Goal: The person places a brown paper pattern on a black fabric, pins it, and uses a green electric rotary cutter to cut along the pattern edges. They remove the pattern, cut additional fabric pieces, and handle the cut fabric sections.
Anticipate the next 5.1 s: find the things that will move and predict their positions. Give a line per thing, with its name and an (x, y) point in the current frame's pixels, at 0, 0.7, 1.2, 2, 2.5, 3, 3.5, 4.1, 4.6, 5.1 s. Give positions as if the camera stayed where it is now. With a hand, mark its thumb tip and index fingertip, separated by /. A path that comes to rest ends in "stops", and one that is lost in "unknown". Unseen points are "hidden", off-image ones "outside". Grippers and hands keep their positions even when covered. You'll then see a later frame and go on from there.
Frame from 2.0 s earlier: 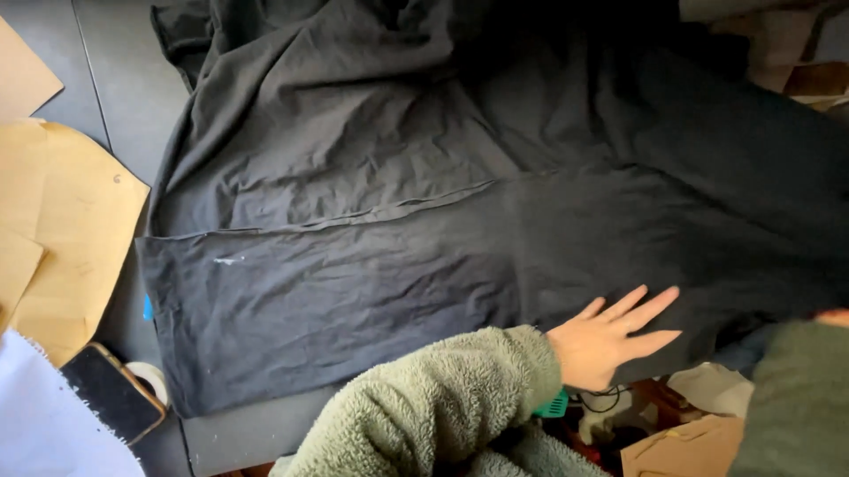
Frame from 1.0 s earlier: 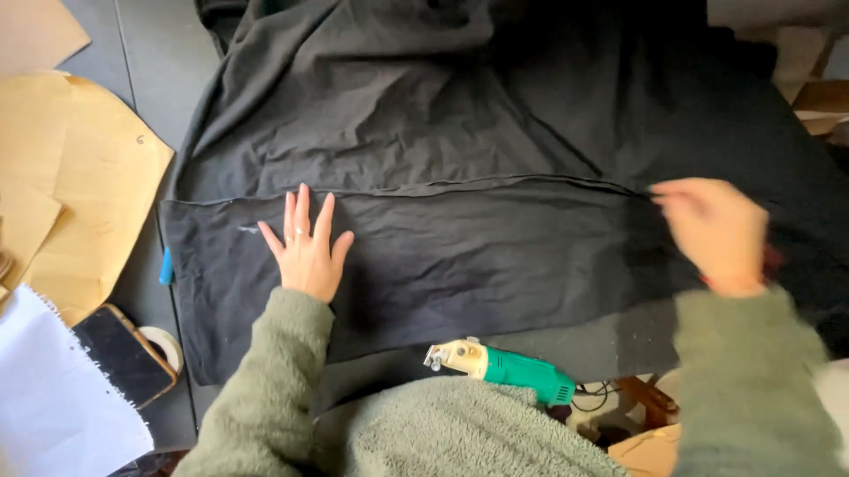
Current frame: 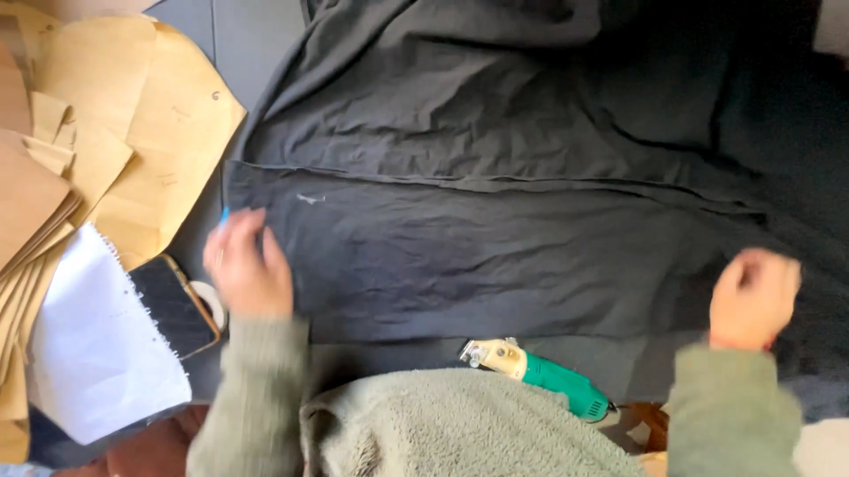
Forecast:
black fabric: (517, 172) (512, 189) (492, 203) (546, 184) (540, 217) (519, 224) (519, 224) (502, 187) (399, 139) (399, 139)
green electric rotary cutter: (537, 374) (537, 374) (521, 353) (706, 352) (704, 345) (694, 358) stops
small piece of tailor's chalk: hidden hidden hidden (510, 352) (510, 352) (516, 367) hidden hidden hidden hidden
left hand: (262, 234)/(255, 223) (228, 339)/(221, 331) (252, 345)/(228, 344) (262, 333)/(238, 321) (269, 345)/(228, 332) (251, 339)/(228, 326) (401, 290)/(385, 239) (462, 263)/(471, 229) (402, 314)/(368, 278) outside
right hand: (736, 261)/(740, 261) (725, 297)/(738, 305) (537, 373)/(550, 343) (671, 349)/(701, 366) (682, 332)/(771, 350) (505, 370)/(515, 356) (554, 342)/(541, 338) (560, 206)/(555, 187) (502, 275)/(501, 236) (434, 287)/(429, 255)

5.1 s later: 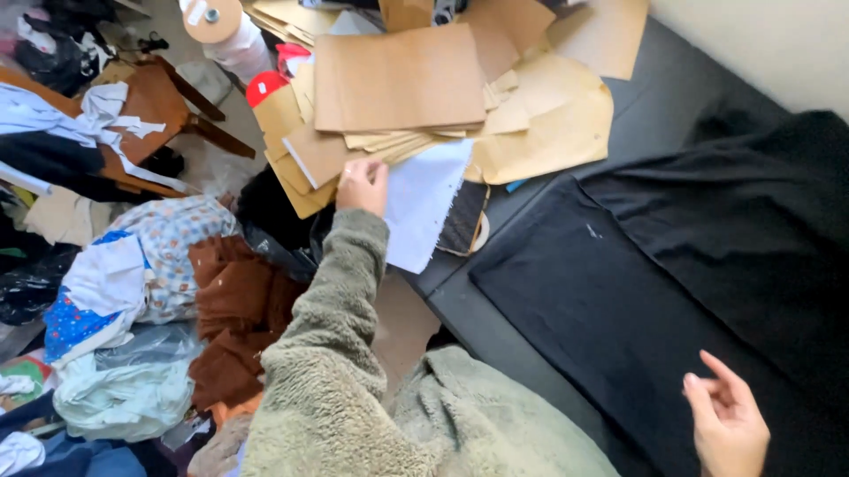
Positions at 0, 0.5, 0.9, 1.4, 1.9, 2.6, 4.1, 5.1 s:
brown paper bodice pattern: (398, 80) (428, 93) (456, 45) (637, 301) (676, 301) (678, 414) (659, 411) (662, 415)
left hand: (384, 167)/(377, 166) (353, 118)/(331, 109) (368, 91)/(358, 80) (527, 289)/(539, 277) (628, 409)/(634, 282) (561, 319)/(557, 305) (544, 276)/(539, 258) (549, 274)/(544, 242)
right hand: (689, 382)/(707, 362) (639, 332)/(658, 316) (613, 272)/(604, 263) (689, 325)/(679, 309) (682, 390)/(637, 378) outside outside outside

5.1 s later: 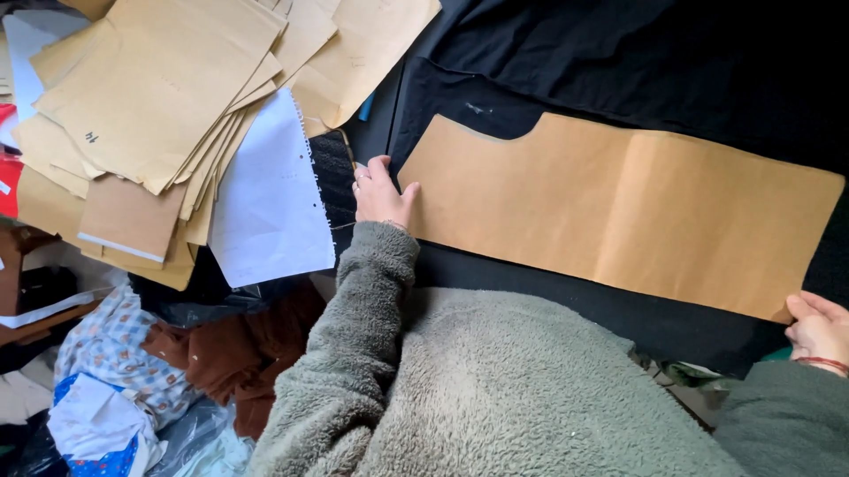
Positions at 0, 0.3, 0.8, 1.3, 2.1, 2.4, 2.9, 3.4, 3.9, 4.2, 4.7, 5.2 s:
black fabric: (643, 99) (643, 99) (643, 99) (643, 99) (622, 103) (627, 100) (618, 104) (627, 103) (636, 105) (638, 105) (642, 105) (636, 111)
left hand: (415, 186)/(385, 159) (416, 187)/(383, 169) (422, 185)/(393, 161) (420, 182)/(398, 153) (410, 169)/(393, 155) (403, 165)/(397, 163) (400, 176)/(406, 153) (416, 171)/(407, 145) (417, 177)/(400, 167) (415, 177)/(406, 167) (403, 169)/(392, 156) (501, 246)/(518, 219)

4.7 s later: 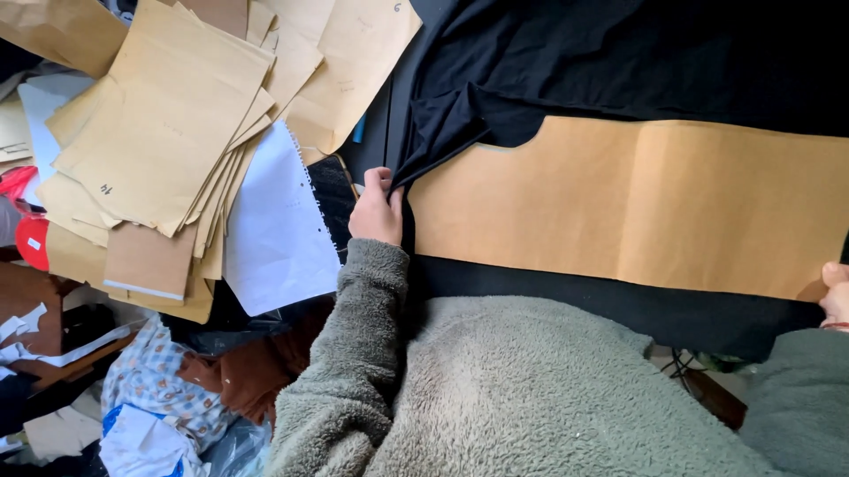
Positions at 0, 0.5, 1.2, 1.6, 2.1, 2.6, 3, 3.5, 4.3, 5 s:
black fabric: (624, 95) (640, 89) (640, 89) (640, 89) (639, 104) (656, 113) (670, 107) stops
brown paper bodice pattern: (629, 201) (631, 198) (635, 187) (599, 171) stops
left hand: (398, 185)/(385, 173) (505, 249)/(518, 221) (638, 256)/(672, 213) (744, 257)/(808, 193) (781, 256)/outside (776, 254)/outside (763, 242)/(844, 154) (766, 245)/(839, 163) (763, 247)/(843, 159) (769, 239)/(820, 161)
right hand: (821, 264)/(821, 262) (827, 261)/(830, 262) (815, 257)/(838, 259) outside outside outside outside outside outside (809, 280)/(803, 279)

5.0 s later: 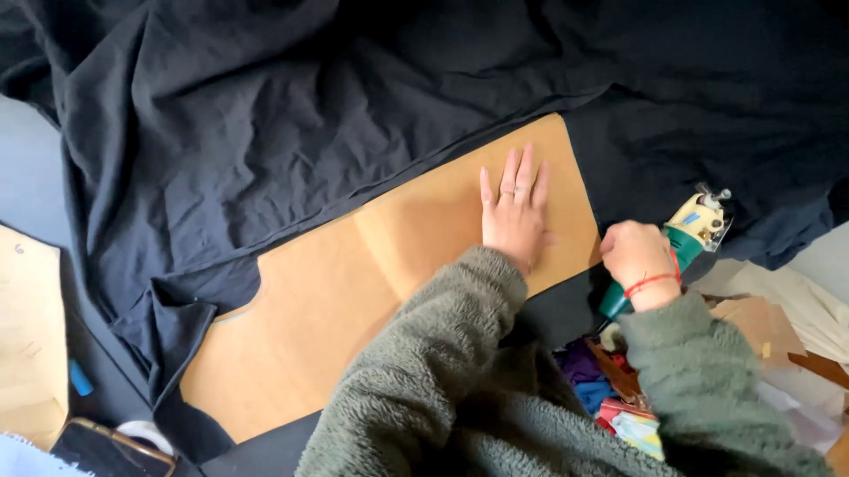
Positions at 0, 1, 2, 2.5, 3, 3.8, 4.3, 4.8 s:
small piece of tailor's chalk: hidden (291, 280) (536, 177) (589, 142) (397, 279) (281, 369) (205, 429) (193, 353)
left hand: (553, 242)/(545, 166) (456, 310)/(434, 267) (497, 337)/(443, 265) (493, 329)/(437, 263) (310, 360)/(257, 341) (369, 394)/(298, 360) (367, 372)/(326, 342) (358, 392)/(278, 363)
right hand: (611, 245)/(607, 246) (295, 280)/(291, 276) (542, 178)/(540, 169) (580, 147)/(582, 139) (404, 279)/(403, 275) (288, 356)/(284, 348) (205, 425)/(199, 423) (199, 352)/(193, 351)

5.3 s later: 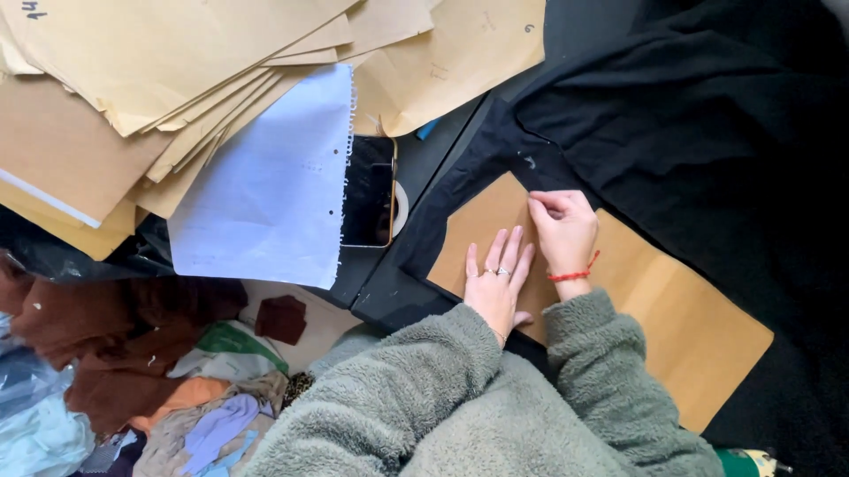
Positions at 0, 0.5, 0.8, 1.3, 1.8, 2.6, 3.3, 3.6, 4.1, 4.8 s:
brown paper bodice pattern: (617, 285) (617, 285) (617, 285) (617, 285) (617, 285) (583, 275) (573, 291) (573, 291) (573, 291) (687, 382)
small piece of tailor's chalk: (529, 195) (580, 216) (590, 192) hidden hidden hidden hidden hidden (485, 141) (503, 166)
left hand: (530, 320)/(530, 242) (527, 318)/(530, 241) (523, 314)/(524, 245) (497, 276)/(511, 241) (510, 271)/(507, 236) (549, 336)/(550, 261) (535, 290)/(544, 259) (531, 287)/(547, 255) (525, 288)/(522, 262) (469, 274)/(458, 259)
right hand: (535, 197)/(536, 190) (586, 216)/(585, 209) (591, 199)/(589, 192) (428, 264)/(423, 259) (430, 256)/(424, 252) (480, 248)/(473, 242) (456, 246)/(450, 243) (454, 216)/(447, 214) (484, 155)/(478, 149) (594, 303)/(648, 288)

